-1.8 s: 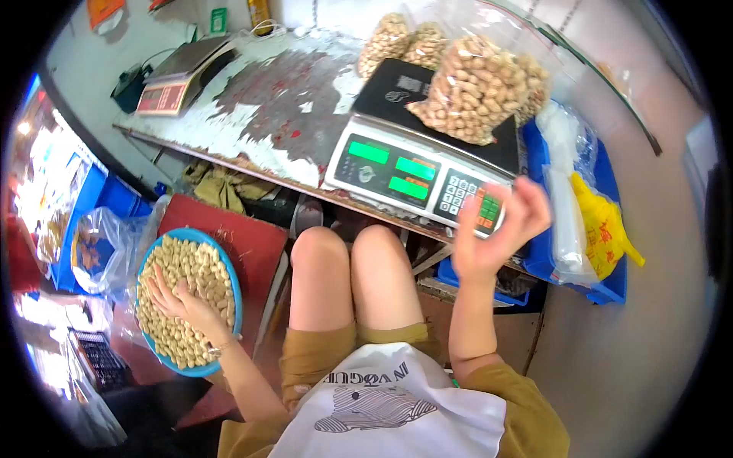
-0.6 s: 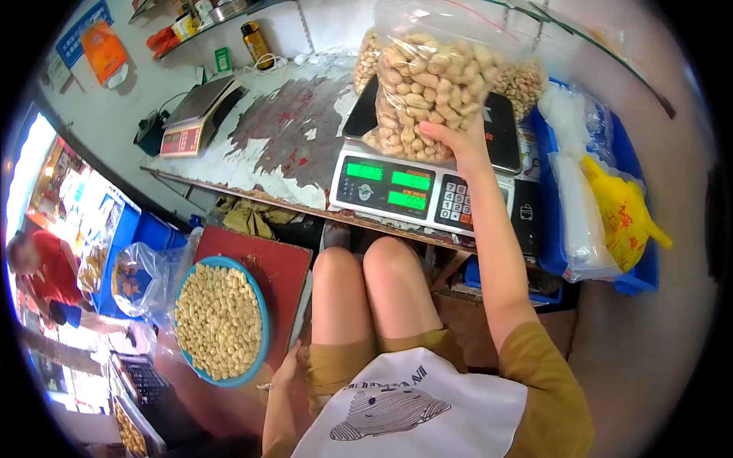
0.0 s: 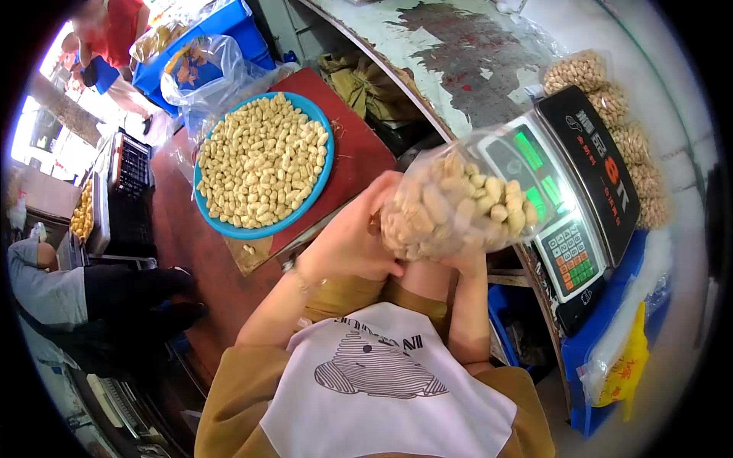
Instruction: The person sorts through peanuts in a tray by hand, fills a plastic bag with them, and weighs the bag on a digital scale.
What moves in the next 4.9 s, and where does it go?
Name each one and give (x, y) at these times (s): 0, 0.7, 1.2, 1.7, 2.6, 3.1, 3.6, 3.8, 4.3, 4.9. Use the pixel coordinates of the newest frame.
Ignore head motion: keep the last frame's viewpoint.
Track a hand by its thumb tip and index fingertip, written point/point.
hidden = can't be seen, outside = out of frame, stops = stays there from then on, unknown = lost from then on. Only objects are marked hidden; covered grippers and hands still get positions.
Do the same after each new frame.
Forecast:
clear zip bag of peanuts: (456, 206) (439, 180) (405, 180) (452, 177) (447, 189) (469, 194) (476, 200) (473, 200) (464, 198) (463, 203)
left hand: (408, 275)/(401, 178) (402, 273)/(388, 161) (407, 261)/(397, 152) (446, 241)/(436, 148) (400, 175)/(390, 135) (382, 155)/(375, 148) (405, 174)/(405, 160) (396, 168)/(402, 155) (397, 180)/(410, 168) (424, 183)/(441, 176)
right hand: (430, 253)/(453, 201) (447, 228)/(502, 165) (490, 234)/(499, 194) (484, 283)/(532, 243) (578, 365)/(597, 343) (514, 212)/(520, 206) (499, 218)/(512, 208) (504, 213)/(514, 210) (488, 218)/(501, 209) (470, 204)/(479, 194)

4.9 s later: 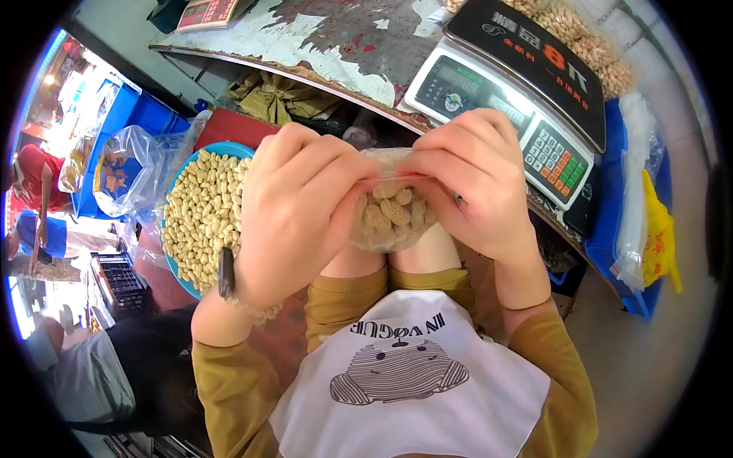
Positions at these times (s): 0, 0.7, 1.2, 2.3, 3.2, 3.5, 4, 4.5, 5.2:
clear zip bag of peanuts: (389, 206) (379, 194) (381, 190) (372, 190) (325, 45) outside outside stops
left hand: (353, 184)/(365, 171) (336, 161)/(337, 151) (306, 167)/(306, 159) (325, 184)/(350, 149) (358, 65)/(296, 37) outside (430, 2)/outside (237, 278)/(229, 273) (221, 243)/(213, 237)
right hand: (415, 179)/(417, 167) (411, 149)/(416, 144) (465, 148)/(472, 140) (494, 337)/(522, 317) (458, 149)/(477, 131) (438, 162)/(427, 170) (406, 163)/(414, 154) (322, 188)/(320, 177) (221, 227)/(209, 220)

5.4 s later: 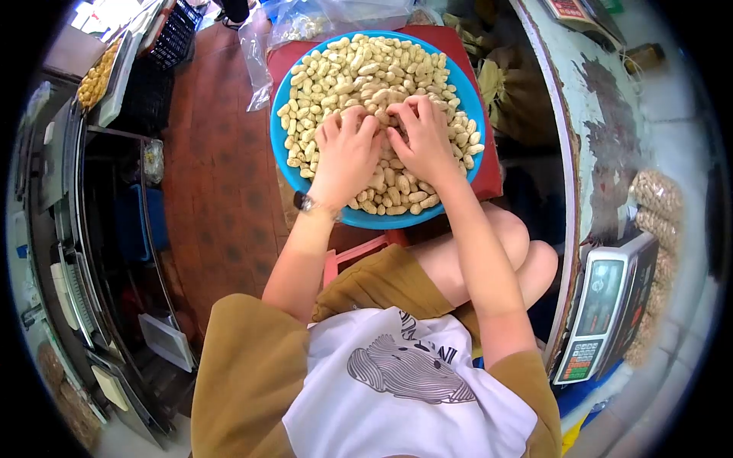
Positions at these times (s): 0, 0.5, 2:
left hand: (373, 138)/(374, 124) (492, 228)/(503, 206) (563, 431)/(566, 430)
right hand: (393, 129)/(393, 113) (559, 298)/(564, 298) (547, 432)/(550, 435)

